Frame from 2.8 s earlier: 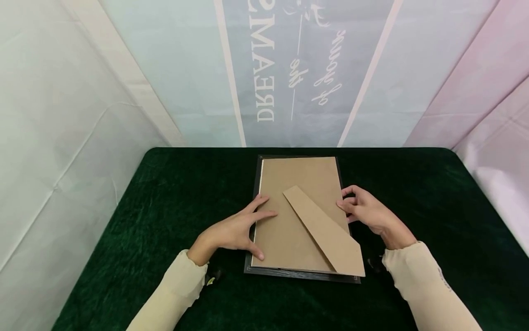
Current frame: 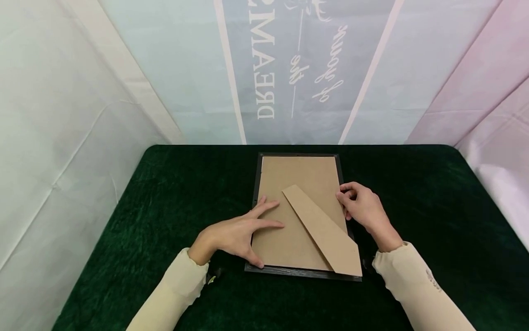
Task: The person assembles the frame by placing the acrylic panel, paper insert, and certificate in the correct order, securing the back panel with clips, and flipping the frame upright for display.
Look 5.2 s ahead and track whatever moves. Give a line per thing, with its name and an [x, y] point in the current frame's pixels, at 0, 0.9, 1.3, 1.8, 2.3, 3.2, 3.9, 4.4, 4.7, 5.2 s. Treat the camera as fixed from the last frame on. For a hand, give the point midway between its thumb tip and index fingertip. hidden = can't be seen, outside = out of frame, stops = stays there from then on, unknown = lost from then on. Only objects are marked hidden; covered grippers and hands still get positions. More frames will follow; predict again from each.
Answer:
brown back panel with stand: [300, 210] [300, 209] [300, 208] [300, 207] [302, 204] [301, 201] [301, 200] [302, 196] stops
left hand: [278, 248] [278, 247] [279, 249] [278, 251] [276, 245] [276, 245] [270, 247] [259, 246] [268, 263] [276, 260]
right hand: [344, 192] [345, 193] [344, 194] [335, 201] [291, 249] [289, 255] [288, 251] [291, 243] [292, 239] [293, 238]

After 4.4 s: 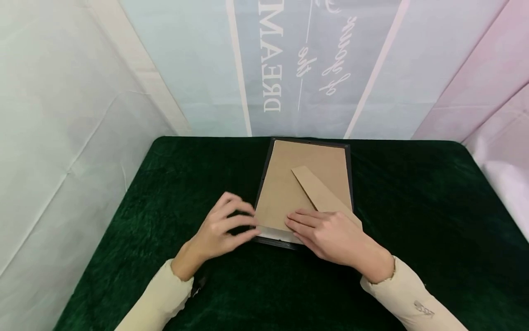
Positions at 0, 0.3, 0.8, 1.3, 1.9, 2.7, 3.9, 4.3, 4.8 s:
left hand: [264, 234] [272, 252] [279, 249] [281, 246] [272, 245] [267, 225] [270, 230] [272, 231] [302, 231]
right hand: [295, 232] [296, 228] [297, 227] [297, 228] [294, 233] [293, 238] [338, 223] [351, 210] [357, 211]

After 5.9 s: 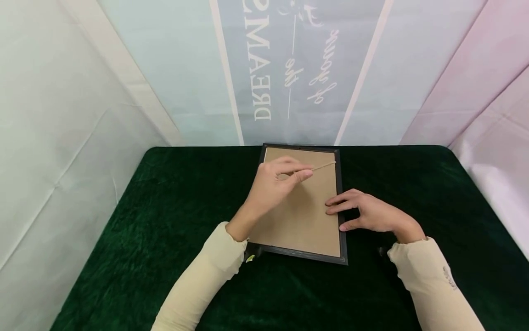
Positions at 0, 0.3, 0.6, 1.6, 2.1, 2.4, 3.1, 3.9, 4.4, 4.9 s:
left hand: [318, 172] [321, 178] [324, 184] [325, 188] [333, 228] [334, 253] [299, 228] [258, 214] [255, 218] [255, 217]
right hand: [337, 223] [338, 225] [337, 224] [336, 224] [354, 195] [355, 189] [340, 195] [275, 239] stops

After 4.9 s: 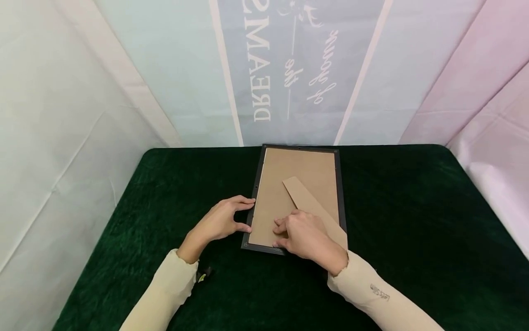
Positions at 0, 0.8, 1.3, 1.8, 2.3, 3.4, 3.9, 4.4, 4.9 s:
right hand: [276, 240] [276, 213] [259, 197] [258, 198] [258, 199] [335, 160] stops

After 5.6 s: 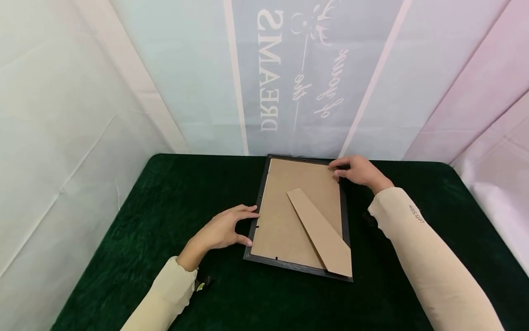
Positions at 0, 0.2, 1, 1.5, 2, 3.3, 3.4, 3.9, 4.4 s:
right hand: [337, 170] [332, 169] [323, 172] [323, 172] [324, 172] [273, 172] stops

